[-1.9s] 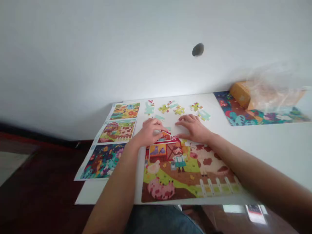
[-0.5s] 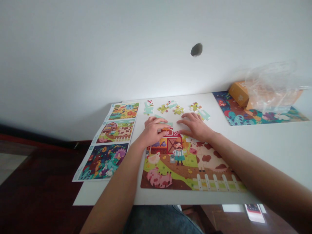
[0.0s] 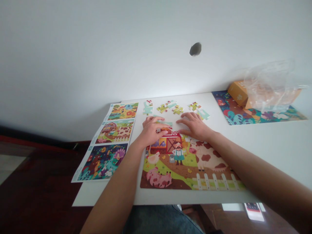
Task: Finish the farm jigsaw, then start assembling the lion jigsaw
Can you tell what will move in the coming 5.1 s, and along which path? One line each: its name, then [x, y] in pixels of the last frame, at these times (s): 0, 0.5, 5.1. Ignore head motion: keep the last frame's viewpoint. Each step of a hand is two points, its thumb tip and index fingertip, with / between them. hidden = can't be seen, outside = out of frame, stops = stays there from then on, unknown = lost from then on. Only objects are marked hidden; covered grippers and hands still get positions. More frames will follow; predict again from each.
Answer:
right hand: [179, 131]/[177, 123] [180, 131]/[177, 123] [185, 122]/[181, 121]

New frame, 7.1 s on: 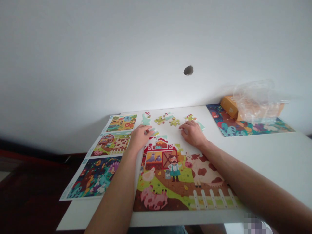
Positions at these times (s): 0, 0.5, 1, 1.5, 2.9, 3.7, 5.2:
mint puzzle piece with red roof edge: [154, 133] [150, 138] [147, 138] [150, 137] hidden hidden hidden
green patterned puzzle piece: [175, 122] [175, 122] [175, 122] [175, 122] [173, 130] [173, 131] [165, 125]
mint and green puzzle piece: [200, 127] [200, 127] [200, 127] [200, 127] [200, 127] hidden [176, 137]
left hand: [153, 131]/[152, 127] [150, 134]/[148, 134] [146, 131]/[142, 136] [152, 137]/[152, 133] [162, 139]/[167, 133] [165, 142]/[170, 135] [160, 137]/[166, 130]
right hand: [184, 130]/[179, 129] [183, 130]/[179, 129] [183, 130]/[179, 130] [183, 130]/[179, 130] [182, 134]/[175, 133] [189, 126]/[186, 122] [178, 142]/[175, 138]

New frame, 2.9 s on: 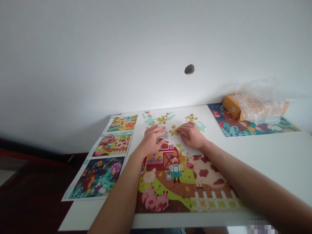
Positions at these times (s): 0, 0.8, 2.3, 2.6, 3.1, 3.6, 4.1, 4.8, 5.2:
green patterned puzzle piece: [174, 130] [174, 132] [166, 126] stops
mint and green puzzle piece: [200, 126] hidden [177, 138] [175, 139] [181, 137] [190, 139] [188, 143] [196, 134] [196, 133]
right hand: [183, 135]/[176, 133] [190, 127]/[187, 122] [179, 142]/[176, 139] [178, 144]/[175, 142] [182, 140]/[178, 136] [195, 144]/[187, 136] [193, 149]/[184, 140] [201, 137]/[193, 131] [202, 134]/[194, 129]

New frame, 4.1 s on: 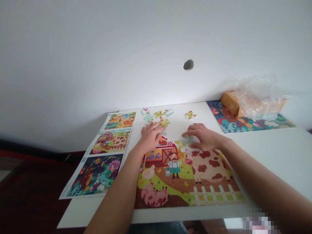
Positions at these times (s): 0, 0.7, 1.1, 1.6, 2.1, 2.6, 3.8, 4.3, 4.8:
green puzzle piece with red spots: [190, 115] [190, 115] [190, 115] [190, 115] [190, 115] [187, 118] [186, 134] [187, 135] [184, 142]
mint and green puzzle piece: [187, 140] [195, 131] [195, 130] [195, 128] [195, 126] hidden [200, 121] stops
left hand: [160, 134]/[165, 128] [159, 134]/[165, 128] [163, 134]/[169, 129] [184, 135]/[187, 131] [180, 135]/[185, 134] [180, 135]/[186, 134] [177, 134]/[186, 134] [177, 134]/[185, 135] [172, 134]/[183, 133]
right hand: [192, 146]/[183, 137] [200, 133]/[192, 128] [201, 131]/[193, 126] [200, 131]/[193, 129] [201, 129]/[194, 126] [191, 133]/[186, 126] [190, 139]/[184, 134] [195, 140]/[187, 134] [193, 148]/[186, 142]

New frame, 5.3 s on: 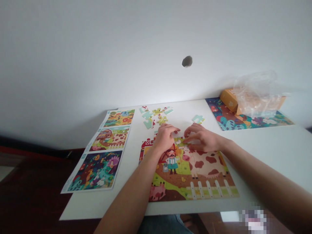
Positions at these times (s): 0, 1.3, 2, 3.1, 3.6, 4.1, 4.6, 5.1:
green puzzle piece with red spots: [180, 141] [180, 142] [181, 142] [182, 141] [180, 133] [182, 129] stops
left hand: [170, 132]/[181, 131] [179, 143]/[183, 133] [168, 134]/[179, 129] [170, 134]/[179, 130] [177, 131]/[179, 127] [166, 124]/[169, 123] [152, 126]/[151, 122] [153, 125]/[148, 119]
right hand: [190, 148]/[183, 144] [188, 147]/[182, 145] [187, 147]/[183, 142] [188, 145]/[182, 136] [186, 133]/[184, 128] [189, 129]/[185, 126] [192, 127]/[188, 124] [192, 127]/[188, 123]

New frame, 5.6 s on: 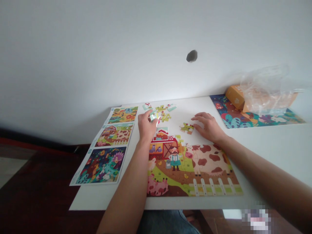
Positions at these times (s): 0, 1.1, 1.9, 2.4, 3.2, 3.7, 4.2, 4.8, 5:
mint puzzle piece with red roof edge: [154, 118] [186, 132] [184, 133] [170, 127] [172, 129] [171, 130] stops
left hand: [157, 119]/[152, 110] [182, 128]/[185, 127] [180, 128]/[183, 127] [165, 122]/[168, 121] [163, 123]/[166, 122] stops
right hand: [195, 124]/[192, 120] [191, 130]/[189, 125] [192, 130]/[189, 129] [191, 128]/[188, 127] [191, 133]/[185, 128] [175, 134]/[171, 128] [176, 133]/[173, 129] [177, 135]/[174, 134] [177, 135]/[173, 134]

